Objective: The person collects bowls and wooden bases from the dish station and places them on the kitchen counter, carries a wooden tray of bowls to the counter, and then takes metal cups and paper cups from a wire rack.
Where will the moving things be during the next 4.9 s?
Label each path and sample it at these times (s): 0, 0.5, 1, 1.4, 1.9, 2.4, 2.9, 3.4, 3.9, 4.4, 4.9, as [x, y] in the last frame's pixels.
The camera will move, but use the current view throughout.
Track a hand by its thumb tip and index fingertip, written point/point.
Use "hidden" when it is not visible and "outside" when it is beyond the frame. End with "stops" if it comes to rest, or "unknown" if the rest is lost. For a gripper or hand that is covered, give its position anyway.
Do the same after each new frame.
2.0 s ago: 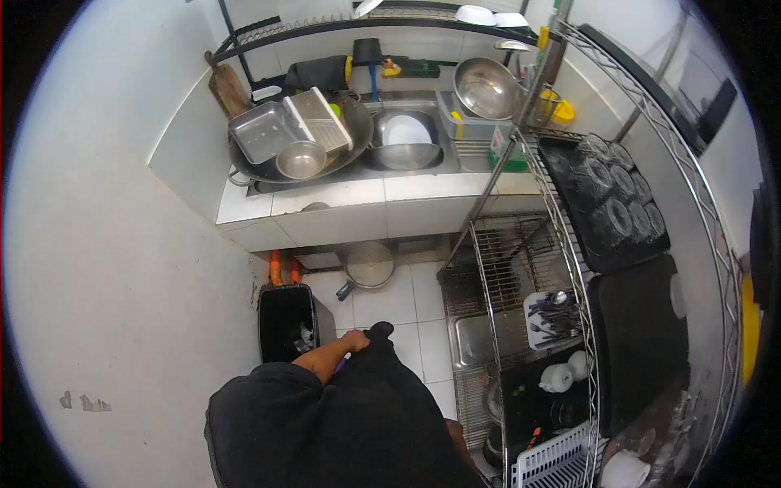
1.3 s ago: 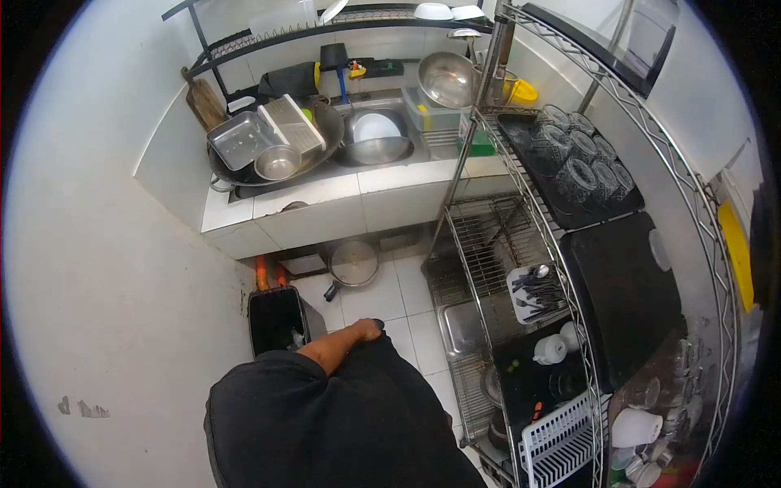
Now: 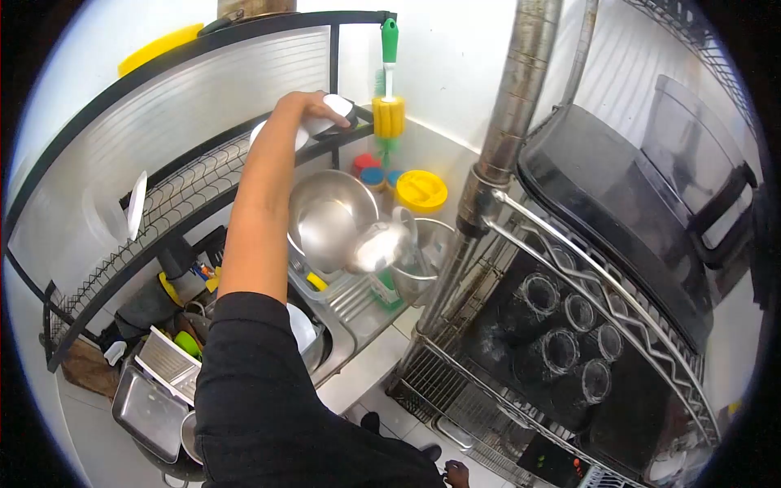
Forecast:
white bowl: [332, 111] [297, 90] [288, 129] [285, 122] [261, 110] [234, 106] [235, 106] [235, 106] [236, 106] [278, 126] [280, 128]
white bowl: [278, 138] [278, 138] [278, 138] [277, 134] [261, 116] [236, 117] [236, 115] [233, 116] [231, 117] [276, 134] [279, 137]
black stone bowl: hidden hidden hidden [274, 138] [274, 138] [274, 138] [271, 129] [306, 128] [317, 282] [332, 297] [339, 342]
left hand: [345, 125]/[324, 98] [306, 110]/[292, 78] [293, 155]/[283, 122] [291, 139]/[274, 112] [266, 120]/[258, 100] [229, 118]/[232, 95] [231, 122]/[235, 96] [261, 109]/[267, 88] [273, 110]/[281, 91] [280, 139]/[292, 111] [327, 121]/[313, 83]
right hand: [445, 459]/[446, 454] [441, 458]/[443, 455] [458, 449]/[457, 451] [442, 467]/[445, 464] [338, 395]/[336, 373] [244, 150]/[280, 110] [247, 151]/[277, 114] [258, 143]/[308, 113] [285, 302]/[323, 253] [308, 312]/[341, 272] [329, 353]/[347, 319]

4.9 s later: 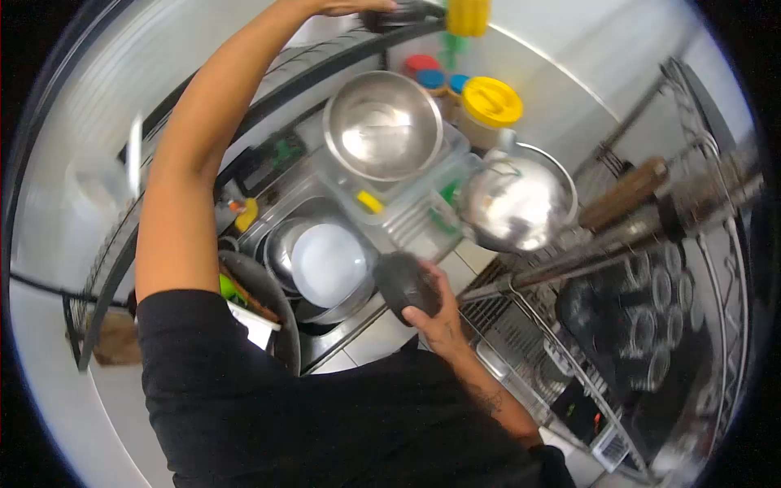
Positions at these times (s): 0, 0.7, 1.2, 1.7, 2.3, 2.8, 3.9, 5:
black stone bowl: [406, 287] [429, 321] [425, 331] [444, 372] [523, 471] outside outside outside
black stone bowl: [395, 15] [395, 4] outside [394, 304] [518, 434] outside outside outside
left hand: [388, 12]/outside [423, 15]/outside outside [348, 308]/[397, 287] [536, 448]/[542, 444] outside unknown
right hand: [403, 312]/[420, 262] [441, 343]/[448, 303] [448, 349]/[434, 316] [492, 399]/[439, 363] outside/[533, 479] outside outside outside

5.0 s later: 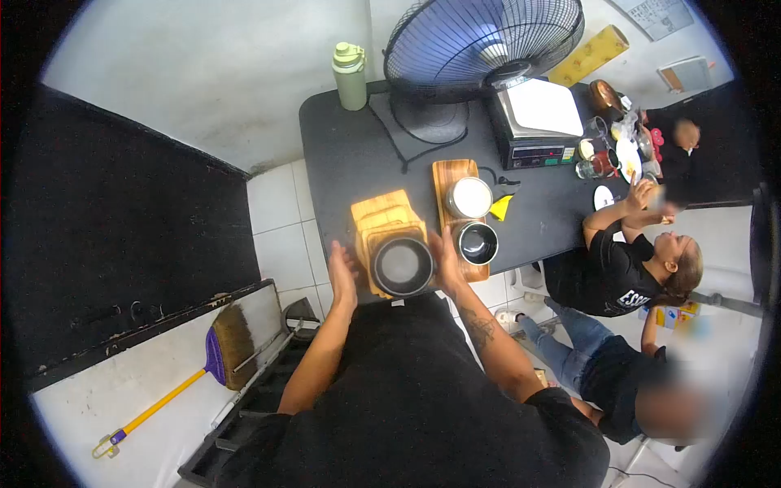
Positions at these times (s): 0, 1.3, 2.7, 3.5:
black stone bowl: [403, 265] [360, 303] [373, 323] [380, 339]
black stone bowl: [403, 279] [368, 291] [386, 312] [395, 329]
stack of wooden bases: [387, 232] [384, 268] [396, 290] [408, 309]
left hand: [337, 242]/[345, 246] [361, 245]/[371, 257] [370, 323]/[375, 298] [383, 338]/[389, 313]
right hand: [449, 228]/[431, 231] [418, 288]/[397, 281] [412, 312]/[395, 298] [417, 329]/[404, 314]

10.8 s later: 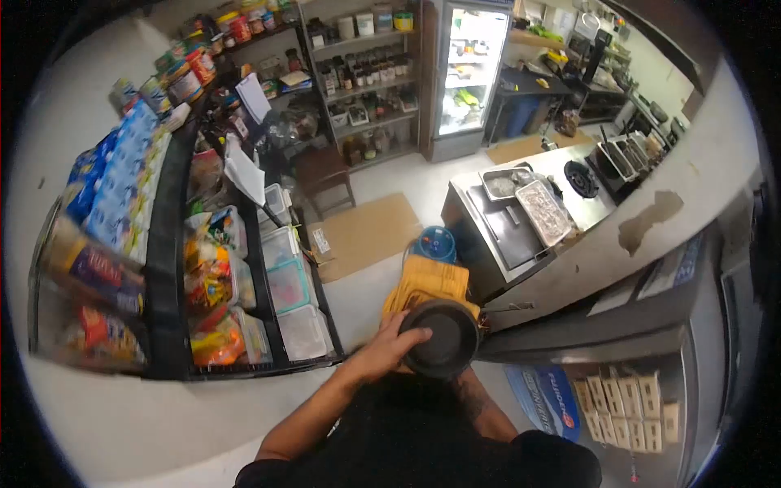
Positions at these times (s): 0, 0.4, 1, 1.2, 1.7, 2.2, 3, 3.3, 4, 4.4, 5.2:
black stone bowl: [438, 338] [399, 191] [429, 132] [453, 112] [516, 88] [554, 69] [550, 23] [545, 22] [539, 21] [545, 20] [527, 25]
black stone bowl: hidden hidden hidden hidden [510, 89] [550, 72] [549, 30] [546, 28] [540, 27] [545, 25] [530, 30]
stack of wooden bases: [430, 293] [404, 175] [438, 124] [462, 106] [512, 85] [544, 68] [548, 35] [546, 35] [539, 36] [546, 28] [546, 28]
left hand: [425, 329]/[422, 315] [391, 179]/[399, 191] [428, 103]/[432, 111] [451, 87]/[453, 96] [514, 63]/[514, 75] [551, 50]/[552, 60] [551, 17]/[548, 24] [548, 17]/[545, 24] [539, 19]/[537, 21] [544, 18]/[541, 22] [527, 21]/[521, 25]

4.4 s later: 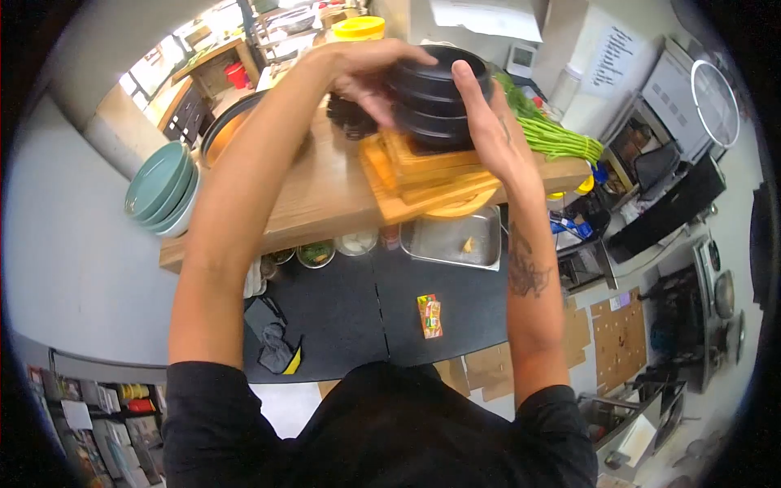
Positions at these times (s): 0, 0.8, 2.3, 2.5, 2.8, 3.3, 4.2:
black stone bowl: [439, 83] [291, 169] hidden hidden hidden hidden hidden
black stone bowl: [437, 127] [293, 208] hidden hidden hidden hidden hidden
left hand: [435, 65]/[421, 101] [264, 154]/[280, 163] [157, 430]/[166, 424] [149, 427]/[158, 423] [136, 444]/[141, 446] [129, 473]/[134, 476] outside
right hand: [473, 78]/[499, 78] [305, 158]/[316, 154] [218, 376]/[217, 367] [217, 391]/[223, 387] [159, 397]/[165, 395] [137, 454]/[139, 451] outside

